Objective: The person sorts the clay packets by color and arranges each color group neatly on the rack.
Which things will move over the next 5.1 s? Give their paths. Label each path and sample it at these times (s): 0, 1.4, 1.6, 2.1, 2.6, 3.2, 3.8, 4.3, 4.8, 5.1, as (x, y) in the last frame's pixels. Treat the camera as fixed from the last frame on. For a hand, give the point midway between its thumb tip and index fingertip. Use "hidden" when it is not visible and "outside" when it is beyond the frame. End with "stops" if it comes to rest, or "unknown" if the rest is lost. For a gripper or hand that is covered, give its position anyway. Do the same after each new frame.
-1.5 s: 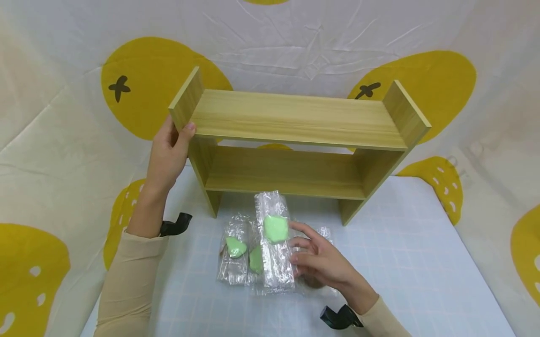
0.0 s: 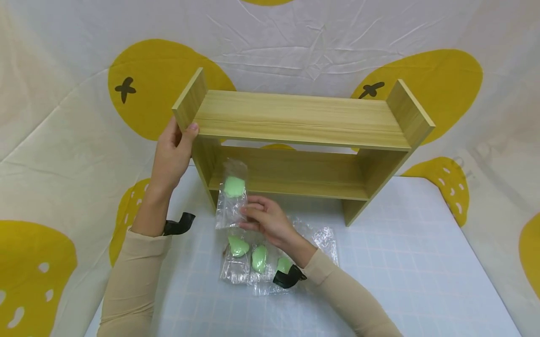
green clay packet: (233, 194) (227, 179) (225, 175) (227, 169) stops
right hand: (241, 207) (226, 210) (226, 204) (227, 196) (230, 199) (250, 209) (279, 213) (294, 219) (297, 226) (296, 228)

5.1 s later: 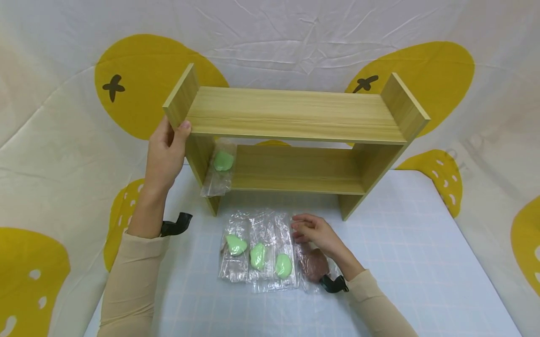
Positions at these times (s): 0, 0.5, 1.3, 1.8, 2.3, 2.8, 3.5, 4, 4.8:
green clay packet: (284, 254) (284, 254) (287, 250) (286, 246) (281, 241) (281, 237) (281, 238) (271, 237) (253, 201)
right hand: (293, 225) (291, 228) (291, 233) (293, 223) (290, 233) (287, 235) (286, 229) (285, 241) (267, 213)

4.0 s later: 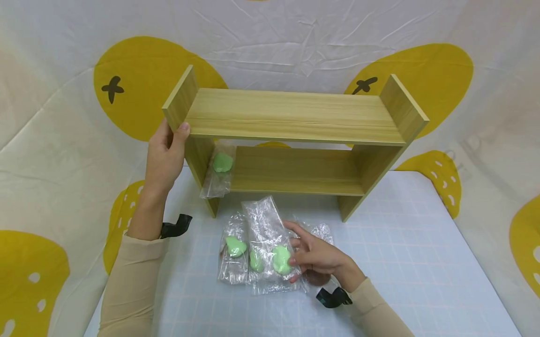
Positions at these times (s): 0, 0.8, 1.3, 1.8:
green clay packet: (272, 240) (255, 204) (248, 191) (244, 180)
right hand: (285, 243) (267, 214) (257, 210) (249, 209)

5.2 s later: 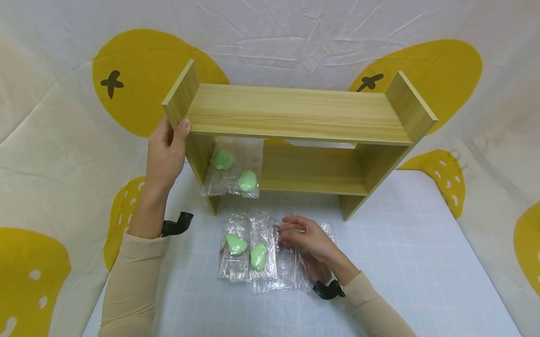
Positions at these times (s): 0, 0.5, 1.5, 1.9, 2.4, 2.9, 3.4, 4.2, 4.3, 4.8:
green clay packet: (262, 248) (262, 248) (257, 243) (256, 244) (264, 244) (274, 241) (287, 232) (279, 200) (277, 197) (273, 185)
right hand: (282, 230) (278, 236) (266, 245) (268, 247) (277, 247) (289, 246) (303, 238) (291, 211) (288, 208) (283, 202)

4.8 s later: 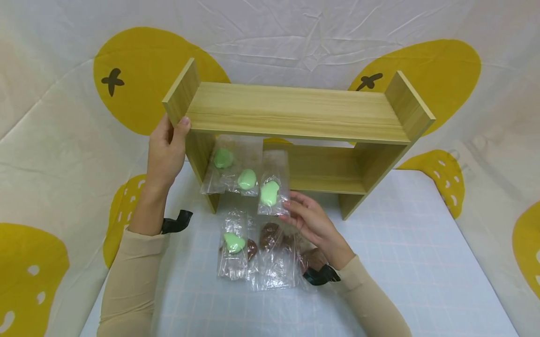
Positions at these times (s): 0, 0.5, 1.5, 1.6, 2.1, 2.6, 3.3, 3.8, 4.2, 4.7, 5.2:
green clay packet: (273, 183) (273, 176) (273, 175) (273, 173) (273, 167) stops
right hand: (282, 200) (282, 198) (277, 210) (278, 207) (279, 198) (279, 196) (270, 206) (257, 221) (251, 221) (243, 222) (242, 224)

